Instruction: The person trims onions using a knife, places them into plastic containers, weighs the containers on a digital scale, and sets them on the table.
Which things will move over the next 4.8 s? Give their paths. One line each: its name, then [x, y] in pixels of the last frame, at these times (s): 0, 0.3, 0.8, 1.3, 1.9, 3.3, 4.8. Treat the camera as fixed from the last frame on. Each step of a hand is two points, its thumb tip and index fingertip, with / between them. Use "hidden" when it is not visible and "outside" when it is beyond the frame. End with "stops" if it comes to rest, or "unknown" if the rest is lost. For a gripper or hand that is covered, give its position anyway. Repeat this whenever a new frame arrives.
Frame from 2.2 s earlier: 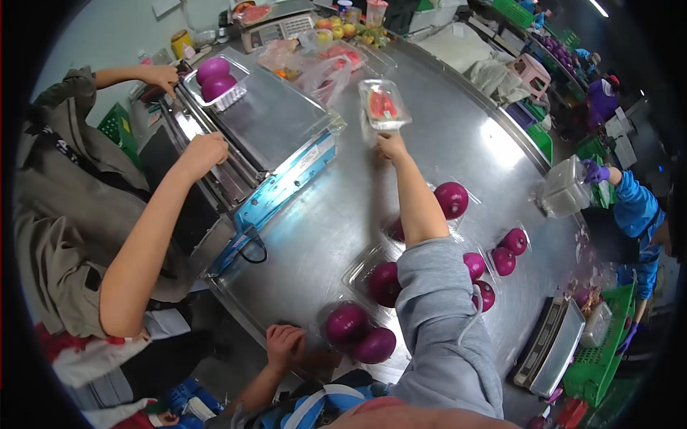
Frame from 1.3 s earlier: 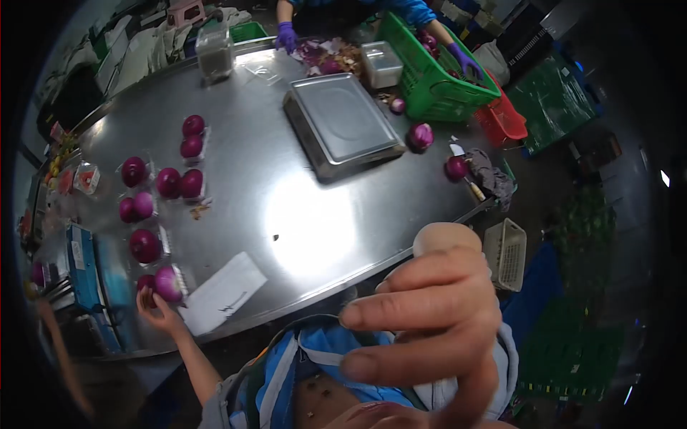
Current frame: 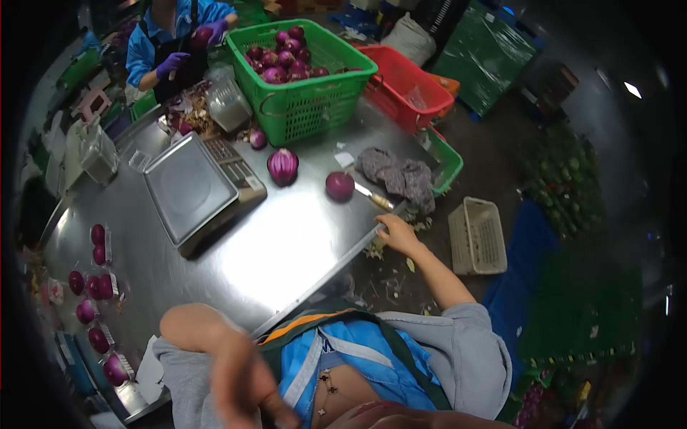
curved knife with wooden handle: [372, 196] [365, 191] [375, 192] [369, 195] [346, 224] [334, 215] [337, 239]
smooth red onion: [339, 186] [339, 186] [339, 183] [346, 190] [324, 209] [318, 199] [334, 208]
left hand: [287, 423]/outside [346, 221]/[339, 199] [354, 191]/[325, 173] [364, 198]/[334, 172] [347, 220]/[310, 191] [344, 205]/[302, 183] [341, 216]/[319, 185]
right hand: [379, 231]/[378, 218] [380, 204]/[378, 191] [376, 196]/[376, 191] [384, 186]/[379, 169] [360, 209]/[353, 186] [354, 198]/[347, 174] [364, 200]/[353, 170]

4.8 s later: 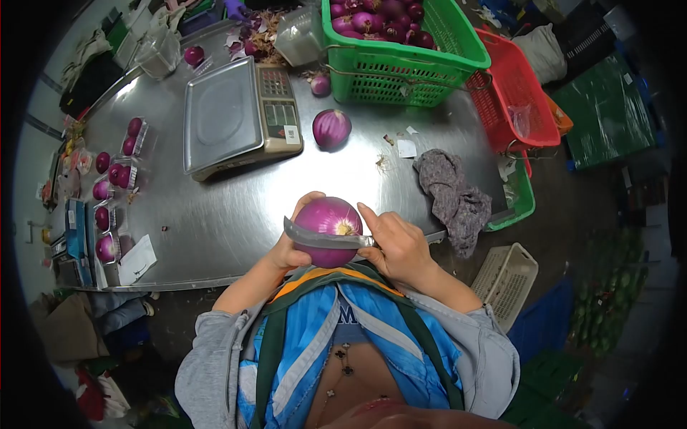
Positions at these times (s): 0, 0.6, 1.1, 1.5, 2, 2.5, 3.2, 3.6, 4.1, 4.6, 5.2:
curved knife with wooden handle: [341, 241] [390, 197] hidden hidden hidden [393, 194] stops
smooth red onion: [327, 231] [288, 235] [236, 235] [219, 226] [225, 225] [226, 228] [215, 227] [221, 234] [206, 246] [211, 229] [228, 246]
clear plastic container: hidden hidden [288, 27] [288, 26] [293, 25] [297, 23] [284, 122] [325, 195] [321, 198] stops
left hand: [311, 260]/[323, 194] [276, 244]/[288, 211] [227, 245]/[231, 220] [211, 235]/[213, 214] [213, 231]/[222, 215] [216, 236]/[219, 218] [203, 238]/[210, 220] [208, 243]/[215, 223] [196, 257]/[200, 233] [222, 243]/[208, 212] [240, 257]/[216, 238]
right hand: [356, 251]/[365, 204] [394, 197]/[403, 184] [281, 42]/[284, 39] [285, 43]/[287, 44] [284, 42]/[287, 41] [286, 33]/[284, 29] [298, 161]/[291, 160] [329, 232]/[329, 229] [331, 230]/[332, 230] [238, 271]/[231, 255] [327, 128]/[340, 109]

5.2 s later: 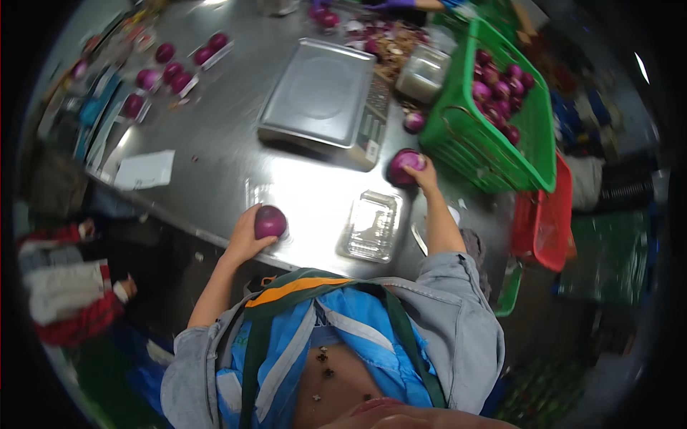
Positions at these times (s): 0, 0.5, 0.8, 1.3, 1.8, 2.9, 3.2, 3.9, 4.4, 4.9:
smooth red onion: [268, 222] [185, 116] stops
large striped red onion: [406, 167] [288, 196] [266, 182] [258, 198] [258, 198] [258, 198] [258, 198] [190, 125] [186, 121] [181, 122]
clear plastic container: [266, 201] [266, 201] [266, 201] [266, 201] [252, 219] [186, 123] stops
left hand: [274, 239]/[259, 207] [293, 208]/[270, 174] [269, 194]/[261, 166] [215, 197]/[213, 189] [254, 241]/[235, 219] [286, 228]/[276, 202] [305, 236]/[301, 210] [191, 113]/[176, 112] [195, 118]/[180, 102] [214, 157]/[197, 143]
right hand: [406, 165]/[423, 154] [297, 213]/[302, 173] [285, 221]/[284, 197] [307, 237]/[304, 228] [301, 246]/[300, 234] [314, 255]/[311, 247] [316, 258]/[316, 249] [317, 261]/[319, 254] [309, 250]/[311, 243] [309, 248]/[311, 240]

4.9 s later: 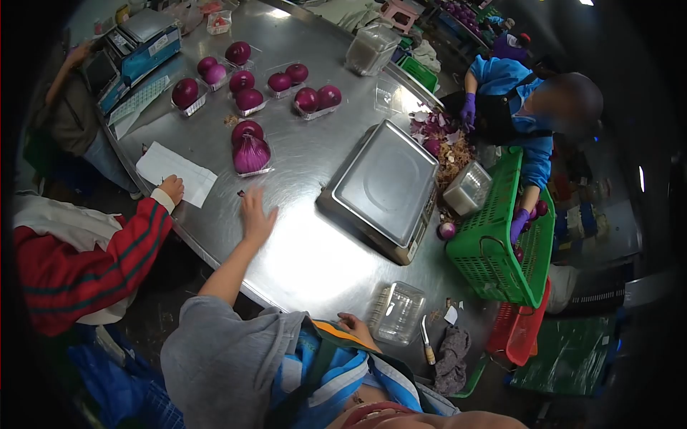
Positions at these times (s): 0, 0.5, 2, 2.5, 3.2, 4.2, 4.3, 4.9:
large striped red onion: [251, 154] [251, 154] [299, 147] [318, 117] [392, 167] [383, 193] [399, 203] [447, 213]
left hand: [274, 209]/[262, 187] [300, 206]/[300, 192] [298, 165]/[309, 133] [296, 100]/[321, 104] [389, 148]/[406, 162] [398, 175]/[407, 188] [416, 188]/[422, 203] [372, 299]/[380, 288]

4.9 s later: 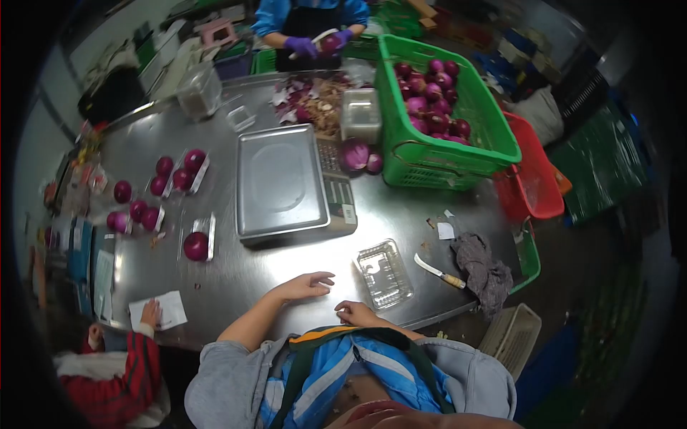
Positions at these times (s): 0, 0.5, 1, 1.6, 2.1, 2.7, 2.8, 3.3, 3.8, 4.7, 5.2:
curved knife with wooden handle: [440, 273] [440, 273] [440, 273] [438, 271] [439, 267] [489, 244] [494, 241] [450, 295] [477, 274] [470, 289] [478, 296]
smooth red onion: [196, 246] [196, 243] [260, 307] [289, 315] stops
red onion with dry stem: hidden hidden hidden [513, 134] [479, 132] [534, 167] [507, 203] [467, 282] [451, 301] [484, 297] [479, 296]
clear plastic container: [200, 238] [201, 235] [268, 294] [286, 308] stops
left hand: [327, 291]/[334, 274] [206, 249]/[184, 238] [270, 320]/[268, 301] [463, 168]/[465, 149] [468, 138]/[462, 118] [514, 178]/[495, 154] [490, 214]/[471, 195] [460, 305]/[444, 263] [440, 328]/[430, 279] [461, 328]/[453, 271] [464, 312]/[446, 265]
right hand: [339, 314]/[337, 311] [334, 328]/[332, 321] [410, 276]/[419, 261] [448, 284]/[449, 278] [446, 279]/[443, 275] [490, 252]/[490, 241] [501, 246]/[502, 229] [469, 297]/[473, 268] [478, 289]/[478, 273] [477, 277]/[465, 270] [481, 308]/[492, 280]

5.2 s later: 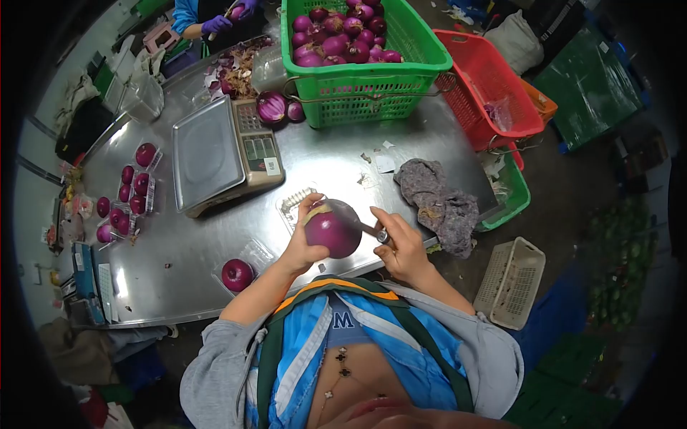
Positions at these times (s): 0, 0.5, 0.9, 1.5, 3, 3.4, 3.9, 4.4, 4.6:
curved knife with wooden handle: [371, 231] [362, 232] [376, 233] [340, 236] [391, 216] [312, 219] [269, 239] [253, 230] [248, 231]
smooth red onion: [237, 275] [237, 275] [237, 275] [237, 275] [237, 275] [237, 275] [238, 272] [250, 263] [260, 264]
red onion with dry stem: [333, 228] [327, 239] [327, 223] [317, 224] [206, 246] [233, 254] [248, 258] [236, 253] [231, 255]
clear plastic container: [245, 268] [245, 268] [245, 268] [245, 268] [245, 268] [245, 268] [243, 279] [245, 277] [243, 289]
left hand: [333, 251]/[322, 196] [327, 277]/[313, 209] [344, 256]/[311, 210] [333, 261]/[298, 201] [227, 256]/[204, 233] [256, 258]/[228, 245] [237, 283]/[210, 272] [241, 272]/[218, 258] [242, 273]/[220, 256]
right hand: [367, 246]/[376, 208] [369, 245]/[373, 210] [351, 252]/[359, 211] [352, 255]/[363, 207] [390, 213]/[392, 200] [311, 244]/[309, 231] [265, 251]/[267, 246] [246, 242]/[252, 242] [240, 242]/[245, 241]

